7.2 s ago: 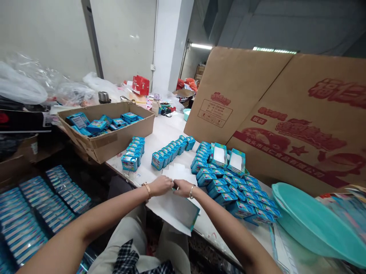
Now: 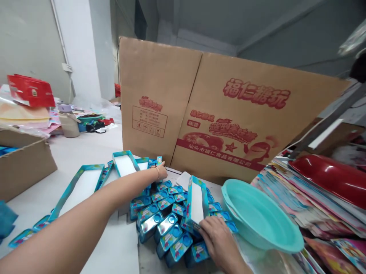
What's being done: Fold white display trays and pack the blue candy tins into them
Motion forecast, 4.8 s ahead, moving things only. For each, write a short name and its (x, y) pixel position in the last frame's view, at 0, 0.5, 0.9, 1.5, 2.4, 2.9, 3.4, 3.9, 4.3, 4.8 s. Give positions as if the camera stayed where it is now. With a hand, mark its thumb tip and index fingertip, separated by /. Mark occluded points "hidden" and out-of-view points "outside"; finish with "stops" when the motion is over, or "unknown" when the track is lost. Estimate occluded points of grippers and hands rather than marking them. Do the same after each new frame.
white and teal display tray: (113, 247) (113, 247) outside outside outside outside outside outside outside outside
folded teal display tray: (182, 181) (188, 179) (186, 213) stops
folded teal display tray: (196, 202) (208, 208) (210, 214) stops
right hand: (201, 228)/(200, 233) (218, 245)/(211, 236) outside outside/(122, 246) outside (109, 267)/(106, 263) outside outside outside/(92, 266) outside/(95, 269)

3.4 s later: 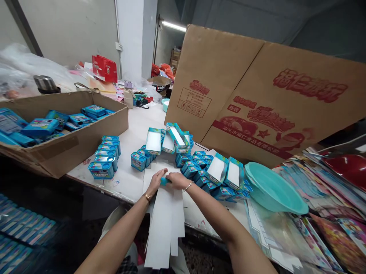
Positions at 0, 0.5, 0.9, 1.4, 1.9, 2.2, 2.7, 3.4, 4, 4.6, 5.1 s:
white and teal display tray: (162, 221) (160, 224) (164, 225) (168, 218) (170, 210) (172, 209) (151, 217) (152, 205) (154, 201) (166, 205) (169, 210)
left hand: (165, 171)/(168, 169) (164, 171)/(165, 167) (165, 171)/(167, 168) (163, 171)/(161, 168) (162, 173)/(159, 168) (163, 172)/(161, 168) (167, 180)/(166, 174) (157, 194)/(159, 187) (150, 190)/(153, 191) (159, 193)/(152, 174) (163, 190)/(167, 180)

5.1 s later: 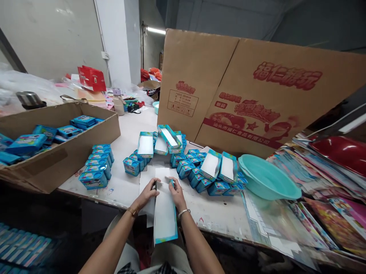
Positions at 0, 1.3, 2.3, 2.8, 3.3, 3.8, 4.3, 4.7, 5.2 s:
white and teal display tray: (165, 212) (163, 215) (157, 205) (156, 205) (162, 197) (229, 167) stops
white and teal display tray: (148, 186) (148, 186) (148, 186) (148, 186) (148, 186) (160, 197) (155, 197) (157, 218) (151, 216)
left hand: (157, 193)/(161, 182) (161, 183)/(162, 177) (154, 196)/(158, 193) (146, 197)/(150, 197) (149, 188)/(152, 182) (153, 197)/(139, 184) (144, 189)/(134, 180) (149, 189)/(155, 184) (157, 175)/(158, 175)
right hand: (170, 183)/(169, 180) (169, 186)/(167, 185) (165, 188)/(167, 188) (166, 191)/(165, 191) (180, 182)/(178, 182) (184, 188)/(187, 181) (175, 190)/(175, 187) (182, 185)/(180, 175) (174, 178)/(171, 176)

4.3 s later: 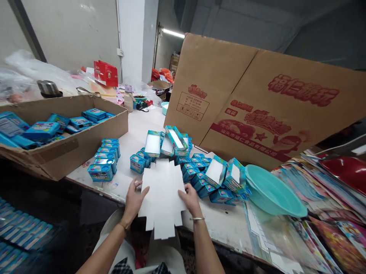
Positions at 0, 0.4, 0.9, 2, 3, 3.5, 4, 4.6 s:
white and teal display tray: (162, 196) (165, 218) (157, 214) (155, 216) (153, 199) (158, 205) (157, 205) (161, 211)
left hand: (148, 186)/(139, 176) (155, 187)/(159, 182) (162, 174)/(163, 174) (159, 172)/(162, 169) (158, 190)/(163, 186) (159, 200)/(160, 189) (153, 191)/(155, 192) (155, 191)/(157, 189)
right hand: (179, 191)/(179, 188) (187, 187)/(185, 177) (179, 179)/(176, 177) (163, 182)/(162, 178) (175, 184)/(175, 184) (169, 197)/(169, 192) (172, 194)/(169, 194) (162, 198)/(162, 192)

